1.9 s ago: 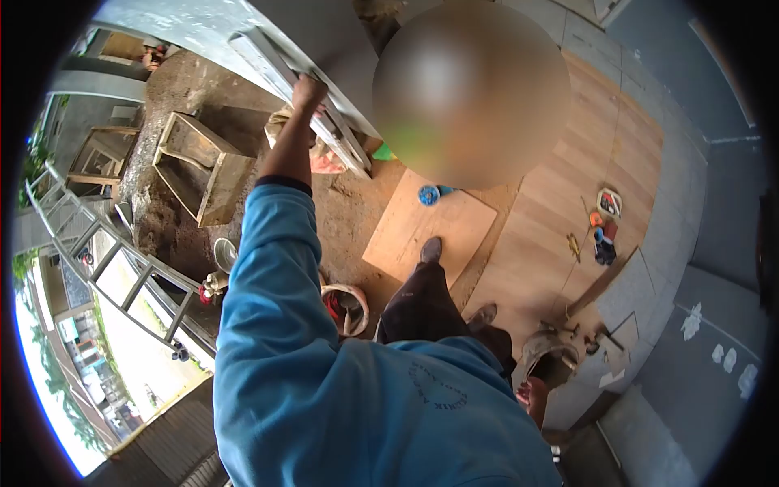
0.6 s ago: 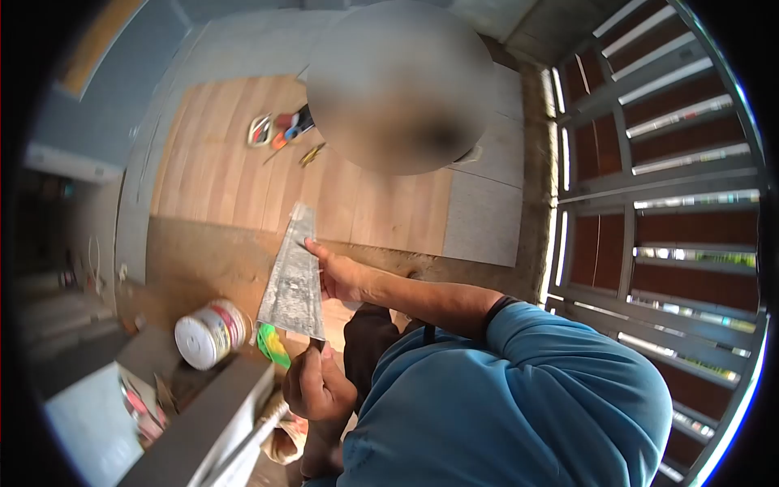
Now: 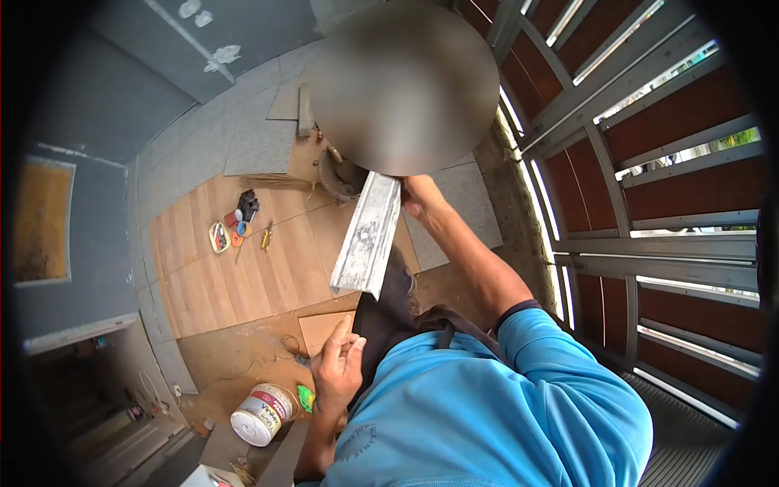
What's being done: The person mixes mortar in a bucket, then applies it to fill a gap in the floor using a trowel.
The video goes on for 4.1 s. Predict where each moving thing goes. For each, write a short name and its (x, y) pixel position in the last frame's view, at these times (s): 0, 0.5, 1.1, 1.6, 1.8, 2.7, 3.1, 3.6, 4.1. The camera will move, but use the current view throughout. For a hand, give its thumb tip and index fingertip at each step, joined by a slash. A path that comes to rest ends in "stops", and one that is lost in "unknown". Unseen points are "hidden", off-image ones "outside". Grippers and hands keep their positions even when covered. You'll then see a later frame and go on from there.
long metal straightedge: (377, 207) (437, 121) (396, 28) (383, 27) (381, 34) (367, 68) stops
left hand: (359, 341)/(346, 319) (405, 117)/(391, 119) (417, 45)/(403, 46) (401, 36)/(394, 40) (391, 38)/(386, 40) (374, 79)/(370, 81) (372, 77)/(367, 79) (371, 80)/(366, 81) (370, 83)/(364, 85)
right hand: (388, 171)/(384, 173) (433, 94)/(440, 100) (394, 15)/(403, 29) (373, 17)/(382, 26) (371, 28)/(382, 32) (359, 58)/(362, 63) (356, 59)/(359, 63) (356, 61)/(358, 64) (360, 48)/(355, 49)

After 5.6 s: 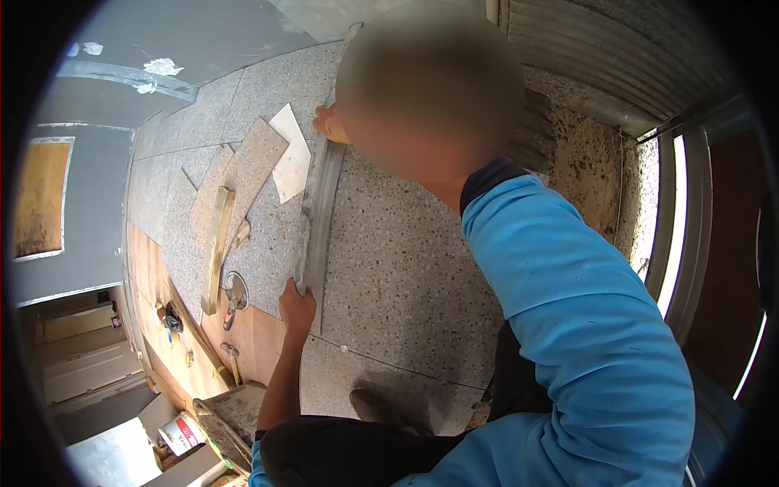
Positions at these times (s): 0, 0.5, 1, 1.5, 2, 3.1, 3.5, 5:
long metal straightedge: (323, 183) (332, 184) (347, 185) (368, 186) (388, 185) (447, 204) (427, 200) (409, 287)
left hand: (306, 288)/(294, 280) (314, 292)/(300, 282) (327, 297)/(313, 286) (346, 303)/(330, 292) (363, 311)/(345, 297) (422, 327)/(401, 315) (389, 321)/(374, 308) (330, 339)/(321, 334)
right hand: (324, 129)/(325, 127) (333, 129)/(335, 126) (348, 131)/(349, 126) (368, 133)/(369, 127) (388, 133)/(388, 130) (464, 146)/(457, 135) (439, 140)/(437, 132) (438, 248)/(438, 245)

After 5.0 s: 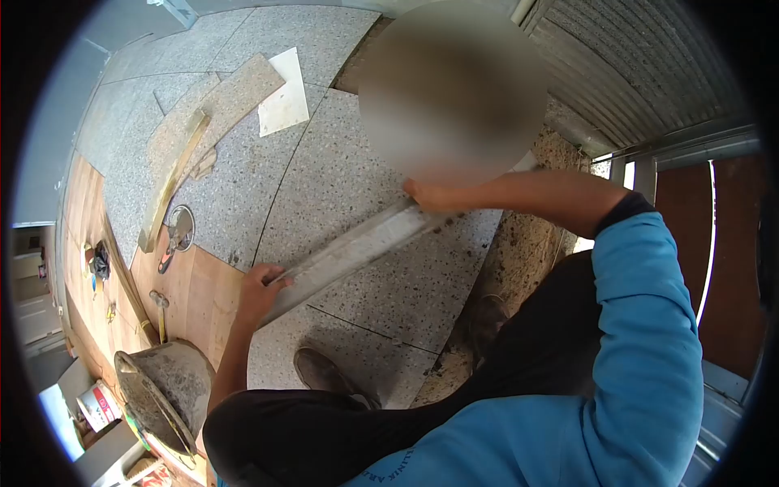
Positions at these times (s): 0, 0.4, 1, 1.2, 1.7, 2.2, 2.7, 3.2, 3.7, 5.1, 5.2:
long metal straightedge: (383, 234) (376, 255) (347, 266) stops
mortar bucket with yellow handle: (167, 392) (167, 392) (167, 392) (166, 391) (144, 351) (140, 226) (198, 157) (196, 164) (198, 168) (205, 169) (208, 166)
wooden-handled trowel: hidden hidden (136, 368) (136, 368) (144, 317) (163, 210) (253, 129) (217, 108) (215, 111) (240, 151) (209, 105)
left hand: (289, 281)/(279, 276) (310, 270)/(295, 264) (200, 410)/(201, 400) (174, 461)/(172, 442) (118, 398)/(116, 392) (68, 246)/(71, 246) (120, 151)/(118, 158) (120, 154)/(116, 159) (122, 152)/(119, 155) (134, 138)/(129, 142) (138, 131)/(133, 135)
right hand: (422, 198)/(419, 197) (452, 224)/(450, 221) (237, 264)/(245, 251) (195, 297)/(199, 281) (218, 239)/(228, 220) (160, 215)/(165, 201) (254, 130)/(257, 124) (218, 136)/(220, 126) (217, 142)/(221, 136) (234, 171)/(237, 164) (217, 148)/(219, 139)

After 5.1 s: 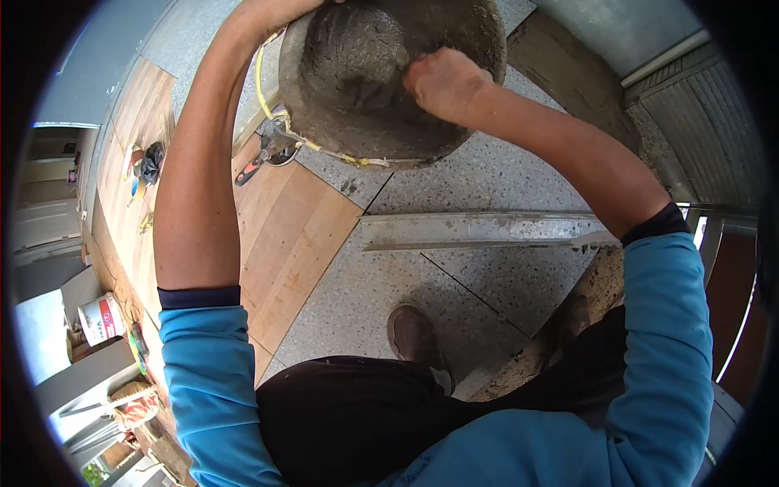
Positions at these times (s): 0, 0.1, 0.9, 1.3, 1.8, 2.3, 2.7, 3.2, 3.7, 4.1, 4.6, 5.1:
mortar bucket with yellow handle: (387, 73) (392, 72) (388, 70) (399, 65) (411, 59) (404, 79) (414, 72) (425, 31) (443, 24) (446, 21) (429, 21) (424, 19)
wooden-handled trowel: (404, 75) (389, 15) (424, 34) (411, 62) (401, 56) (423, 87) (407, 100) (433, 83) (513, 62) (574, 68) (572, 63) (567, 65)
right hand: (424, 90)/(425, 84) (417, 58)/(418, 50) (440, 69)/(440, 65) (436, 90)/(430, 82) (434, 76)/(436, 74) (431, 92)/(444, 97) (412, 101)/(417, 117) (460, 77)/(461, 96) (560, 68)/(552, 81) (590, 71)/(590, 81) (590, 74)/(588, 69) (586, 68)/(586, 70)

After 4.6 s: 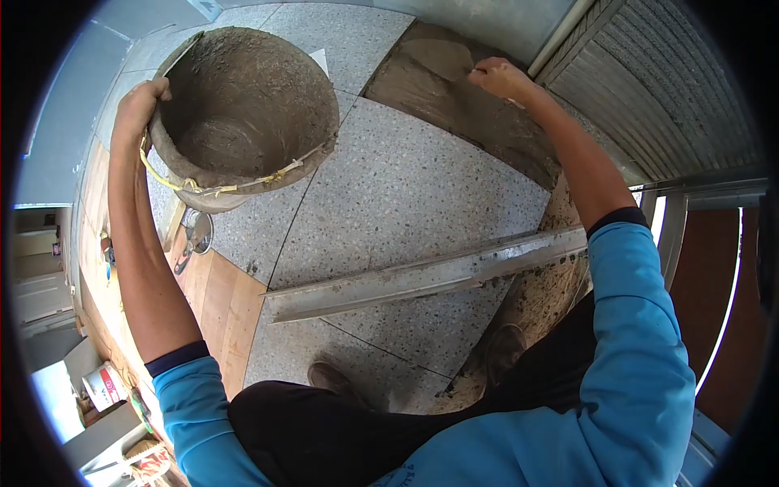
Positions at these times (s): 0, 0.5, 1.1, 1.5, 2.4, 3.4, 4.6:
mortar bucket with yellow handle: (243, 117) (243, 114) (243, 112) (241, 113) (248, 127) (233, 158) (243, 169)
wooden-handled trowel: (463, 68) (458, 72) (453, 69) (468, 55) (303, 77) (263, 152) (269, 176)
left hand: (164, 86)/(164, 95) (161, 87)/(162, 94) (160, 88)/(160, 93) (158, 90)/(157, 95) (172, 84)/(171, 94) (168, 109)/(163, 110) (191, 94)/(185, 99)
right hand: (472, 78)/(474, 72) (465, 73)/(471, 74) (460, 67)/(467, 73) (468, 54)/(475, 68) (331, 84)/(331, 74) (281, 155)/(285, 150) (294, 191)/(299, 184)

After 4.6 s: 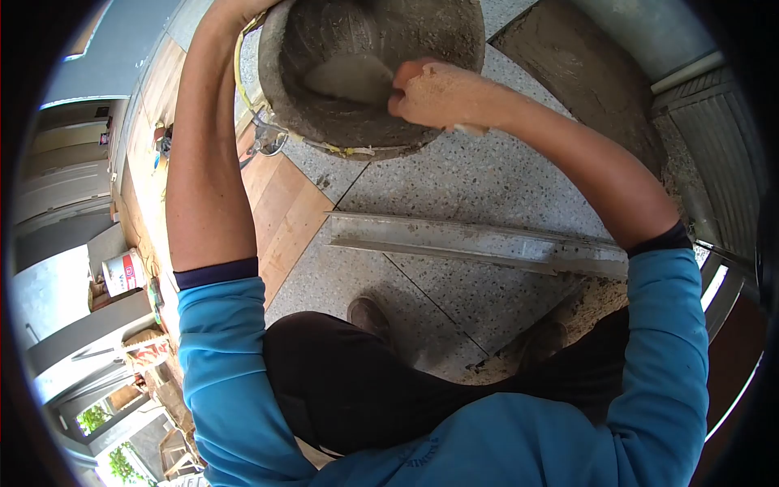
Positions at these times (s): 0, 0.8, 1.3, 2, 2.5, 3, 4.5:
mortar bucket with yellow handle: (368, 68) (365, 59) (370, 59) (385, 60) (386, 25) (373, 19) (372, 62)
wooden-handled trowel: (383, 89) (383, 11) (387, 29) (401, 86) (420, 69) (602, 58) (363, 52)
right hand: (409, 112)/(414, 108) (401, 47)/(405, 42) (408, 43)/(409, 37) (397, 90)/(415, 98) (418, 68)/(434, 83) (606, 62)/(612, 81) (397, 76)/(386, 62)

